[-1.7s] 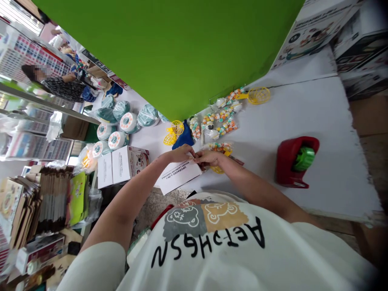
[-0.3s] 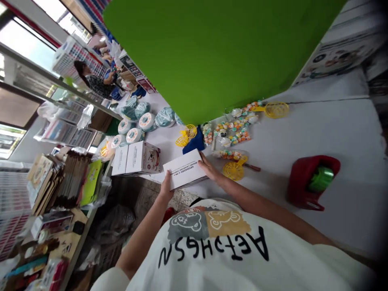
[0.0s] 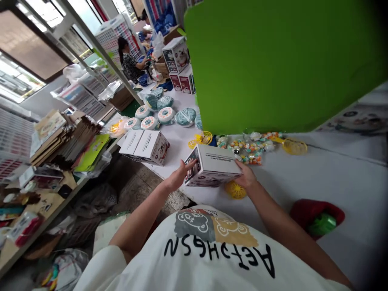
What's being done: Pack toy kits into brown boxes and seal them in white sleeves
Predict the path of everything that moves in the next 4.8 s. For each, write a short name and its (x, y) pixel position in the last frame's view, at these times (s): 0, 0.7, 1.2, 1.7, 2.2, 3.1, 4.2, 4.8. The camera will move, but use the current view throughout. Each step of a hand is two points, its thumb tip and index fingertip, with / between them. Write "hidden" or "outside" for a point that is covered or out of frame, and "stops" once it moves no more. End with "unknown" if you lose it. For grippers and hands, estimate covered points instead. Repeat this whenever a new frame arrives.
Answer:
white printed toy box: (212, 167) (209, 162) (186, 173) (169, 147) (170, 146) (164, 150) stops
left hand: (182, 159)/(197, 160) (198, 174)/(192, 152) (171, 184)/(167, 174) (172, 181)/(168, 169) (177, 148)/(183, 140) (200, 188)/(200, 173) (198, 197)/(200, 175) (200, 177)/(203, 170)

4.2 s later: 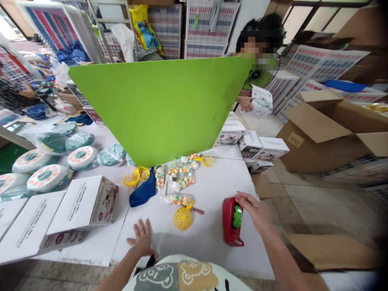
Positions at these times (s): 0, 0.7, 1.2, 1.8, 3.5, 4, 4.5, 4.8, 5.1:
white printed toy box: (271, 149) (271, 149) (271, 149) (271, 149) (277, 148) (280, 156) (283, 166) (285, 172) (290, 181)
left hand: (151, 253)/(147, 220) (147, 224)/(148, 213) (182, 209)/(192, 201) (184, 208)/(194, 204) (201, 219)/(208, 196) (199, 220)/(208, 197) (200, 220)/(208, 196) (198, 218)/(208, 195) (203, 210)/(210, 192)
right hand: (239, 196)/(238, 192) (224, 155)/(226, 148) (226, 140)/(230, 128) (234, 148)/(238, 137) (269, 150)/(274, 153) unknown

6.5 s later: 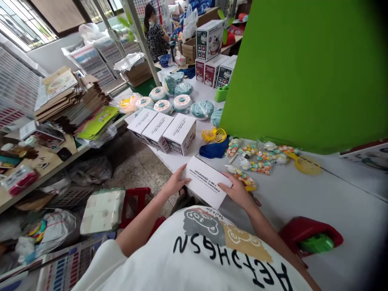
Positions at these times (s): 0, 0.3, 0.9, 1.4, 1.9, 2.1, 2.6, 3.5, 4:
white printed toy box: (207, 182) (208, 173) (208, 166) (210, 167) (215, 175) (209, 173) (213, 165) (218, 172) (214, 166)
left hand: (190, 179)/(185, 165) (194, 163)/(184, 153) (212, 183)/(206, 158) (210, 185)/(210, 154) (211, 172)/(212, 147) (202, 155)/(207, 137) (203, 134)/(201, 136) (193, 168)/(195, 152) (189, 174)/(199, 164)

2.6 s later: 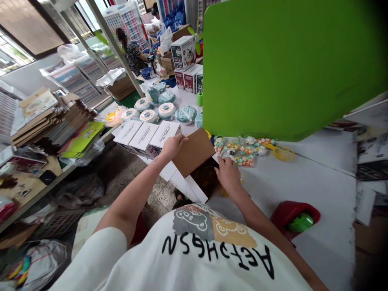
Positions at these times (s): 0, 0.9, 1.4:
white printed toy box: (199, 166) (204, 172) (200, 166)
left hand: (185, 138)/(184, 140) (181, 171)/(181, 155) (178, 177)/(186, 166)
right hand: (218, 168)/(219, 159) (228, 171)/(230, 167) (205, 160)/(206, 150)

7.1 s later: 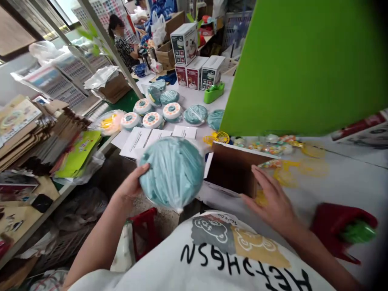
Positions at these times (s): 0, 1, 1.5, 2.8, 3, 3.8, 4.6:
white printed toy box: (233, 174) (240, 178) (240, 181) (251, 193) (255, 192) (245, 187) (243, 181)
bagged round teal toy: (172, 172) (236, 179) (233, 182) (255, 199) hidden hidden (263, 190)
bag of small colorful toys: (269, 165) (269, 165) (269, 165) hidden hidden (240, 189) (248, 192)
left hand: (147, 164)/(151, 165) (215, 182)/(209, 153) (210, 185)/(208, 162) (253, 208)/(251, 192) (292, 234)/(287, 191) (233, 200)/(228, 184) (245, 192)/(239, 193)
right hand: (246, 193)/(254, 173) (245, 190)/(244, 165) (236, 191)/(226, 173) unknown

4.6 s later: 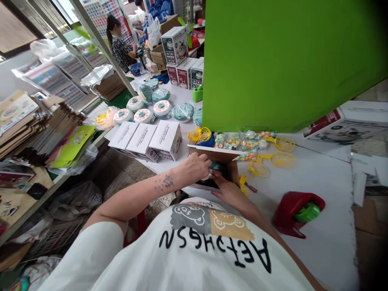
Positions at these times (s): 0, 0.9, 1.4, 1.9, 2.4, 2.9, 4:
white printed toy box: (213, 168) (213, 168) (212, 173) (209, 176) (211, 168) (210, 171) (211, 173)
bag of small colorful toys: (208, 172) (206, 169) (222, 180) (211, 183) (208, 173) (195, 166) (200, 176)
left hand: (204, 171)/(200, 173) (202, 168)/(201, 160) (190, 180)/(199, 168) (185, 177)/(185, 167) (210, 176)/(209, 164) (197, 169)/(193, 159) (198, 189)/(208, 178)
right hand: (214, 191)/(209, 176) (207, 182)/(209, 169) (231, 181)/(228, 173) (222, 177)/(212, 177) (216, 167)/(206, 163) (205, 192)/(203, 182) (208, 192)/(204, 172)

